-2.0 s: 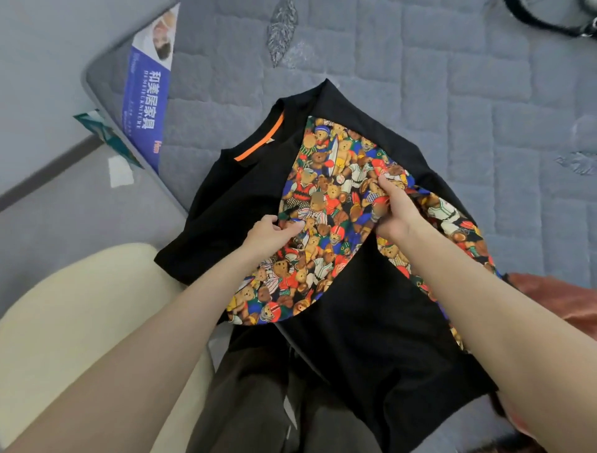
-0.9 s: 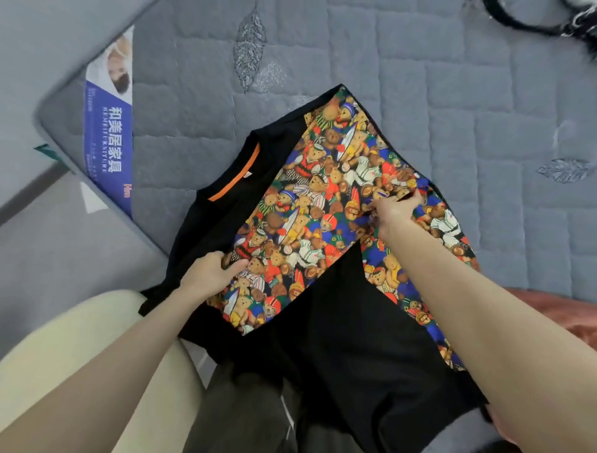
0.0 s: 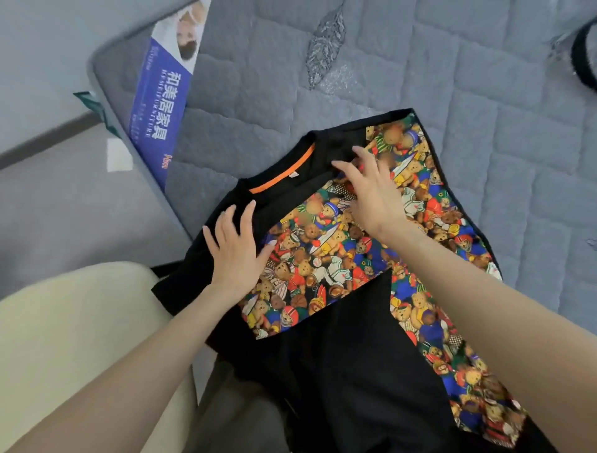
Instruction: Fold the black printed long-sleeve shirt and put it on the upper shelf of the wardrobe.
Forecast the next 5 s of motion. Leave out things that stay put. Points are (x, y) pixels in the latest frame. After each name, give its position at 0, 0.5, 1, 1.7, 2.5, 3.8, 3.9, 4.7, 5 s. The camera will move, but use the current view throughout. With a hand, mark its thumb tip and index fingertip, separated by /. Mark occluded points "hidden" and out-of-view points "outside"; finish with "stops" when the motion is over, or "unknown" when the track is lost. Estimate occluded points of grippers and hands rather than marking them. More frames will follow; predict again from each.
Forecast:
black shirt with teddy bear print: (354, 290) (351, 289) (337, 213) (366, 289) (352, 301) (346, 276) (349, 273) (393, 345) (392, 345)
left hand: (273, 243)/(249, 202) (274, 236)/(251, 227) (242, 129)/(233, 110) (350, 337)/(346, 296) (230, 245)/(212, 257) (319, 236)/(317, 203) (314, 244)/(300, 205) (328, 335)/(343, 308) (362, 426)/(376, 371)
right hand: (363, 200)/(340, 159) (344, 178)/(339, 153) (383, 82)/(381, 62) (452, 303)/(456, 281) (332, 248)/(329, 211) (402, 197)/(396, 154) (388, 204)/(361, 164) (499, 315)/(508, 292) (467, 397)/(465, 381)

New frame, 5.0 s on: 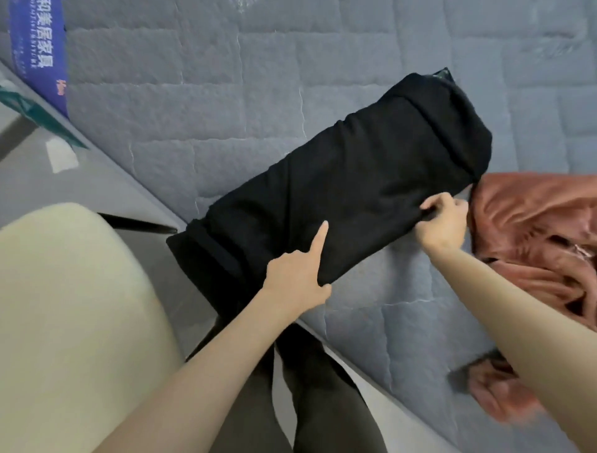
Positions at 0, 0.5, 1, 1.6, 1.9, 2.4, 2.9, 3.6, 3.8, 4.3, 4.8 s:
black shirt with teddy bear print: (340, 191) (346, 195) (339, 185) (310, 202) (328, 201) (333, 194) (338, 201) (364, 189) (504, 124) (465, 212) (424, 252)
left hand: (330, 275)/(327, 215) (237, 218)/(227, 195) (219, 204)/(217, 224) (207, 201)/(195, 183) (322, 175)/(323, 136) (332, 177)/(313, 134) (343, 147)/(318, 137) (383, 112)/(358, 132) outside/(504, 9) (454, 167)/(374, 186) (443, 203)/(399, 153)
right hand: (434, 221)/(427, 206) (361, 219)/(395, 231) (304, 175)/(306, 147) (328, 141)/(331, 123) (396, 96)/(411, 78) (431, 61)/(434, 65) (409, 156)/(447, 151) (421, 182)/(409, 185) outside (543, 234)/(469, 245) (491, 260)/(487, 277)

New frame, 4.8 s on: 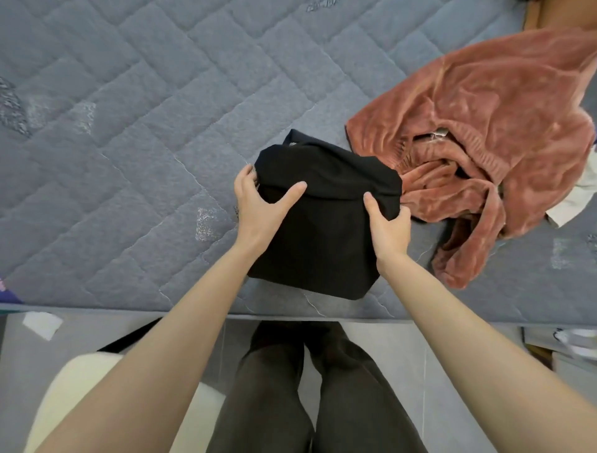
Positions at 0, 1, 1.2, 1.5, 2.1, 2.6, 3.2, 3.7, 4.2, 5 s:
black shirt with teddy bear print: (324, 219) (318, 210) (315, 213) (315, 216) (315, 218) (308, 238) outside hidden hidden hidden
left hand: (303, 186)/(261, 166) (294, 128)/(288, 127) (296, 160)/(299, 136) (301, 171)/(302, 146) (291, 196)/(270, 169) (266, 223)/(233, 208) outside unknown
right hand: (368, 193)/(380, 202) (395, 206)/(402, 196) (335, 191)/(344, 163) (329, 192)/(344, 168) (338, 214)/(371, 197) (328, 220)/(351, 185) outside unknown

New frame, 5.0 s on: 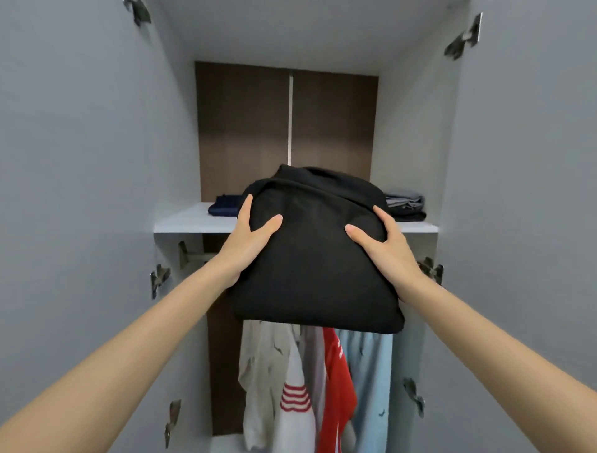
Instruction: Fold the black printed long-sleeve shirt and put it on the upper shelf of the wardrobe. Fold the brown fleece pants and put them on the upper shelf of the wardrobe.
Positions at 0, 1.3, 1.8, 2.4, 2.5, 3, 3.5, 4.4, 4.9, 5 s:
black shirt with teddy bear print: (315, 252) (252, 194) (249, 186) (249, 186) (249, 186) (249, 186) hidden hidden hidden hidden
left hand: (278, 211)/(249, 191) (245, 176)/(248, 174) (240, 174)/(243, 168) (276, 204)/(278, 189) (284, 216)/(288, 200) (368, 331)/(368, 301) outside unknown
right hand: (347, 222)/(372, 201) (254, 180)/(255, 175) (276, 179)/(271, 172) (317, 213)/(312, 203) (327, 225)/(321, 214) (436, 342)/(421, 321) outside unknown

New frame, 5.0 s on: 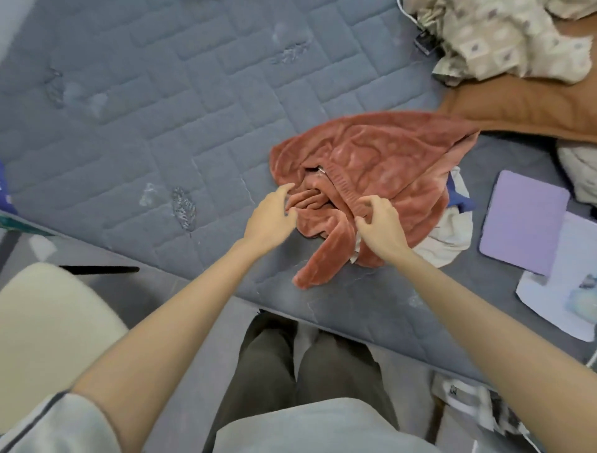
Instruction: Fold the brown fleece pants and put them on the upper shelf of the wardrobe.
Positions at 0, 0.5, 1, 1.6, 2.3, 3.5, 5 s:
brown fleece pants: (373, 177) (367, 177) (366, 178) (323, 224) outside hidden hidden
left hand: (293, 208)/(292, 182) (287, 198)/(295, 171) (283, 186)/(282, 180) (175, 245)/(179, 236) outside unknown
right hand: (358, 219)/(358, 204) (333, 208)/(351, 183) (359, 201)/(361, 195) (282, 229)/(307, 235) outside unknown

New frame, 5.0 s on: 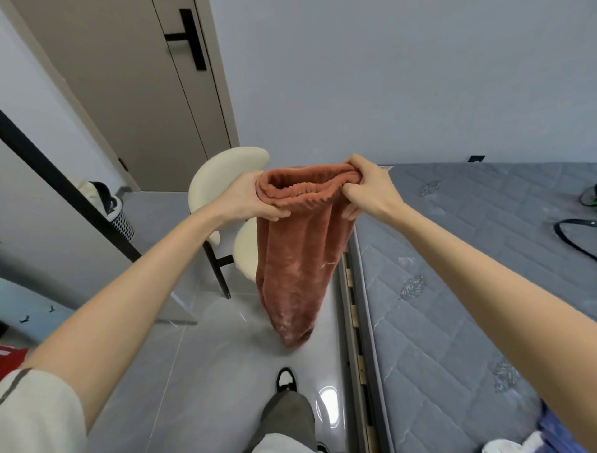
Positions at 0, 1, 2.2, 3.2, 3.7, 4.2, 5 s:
brown fleece pants: (300, 252) (273, 167) (287, 225) (288, 226) (283, 215) (293, 242) (292, 235)
left hand: (290, 215)/(297, 183) (255, 114)/(254, 106) (282, 228)/(279, 221) (269, 204)/(252, 214) (266, 213)/(258, 210) (270, 249)/(275, 246) (279, 230)/(263, 225)
right hand: (354, 188)/(339, 179) (297, 112)/(288, 99) (301, 212)/(297, 209) (285, 201)/(296, 201) (292, 203)/(291, 192) (317, 232)/(307, 231) (298, 233)/(293, 221)

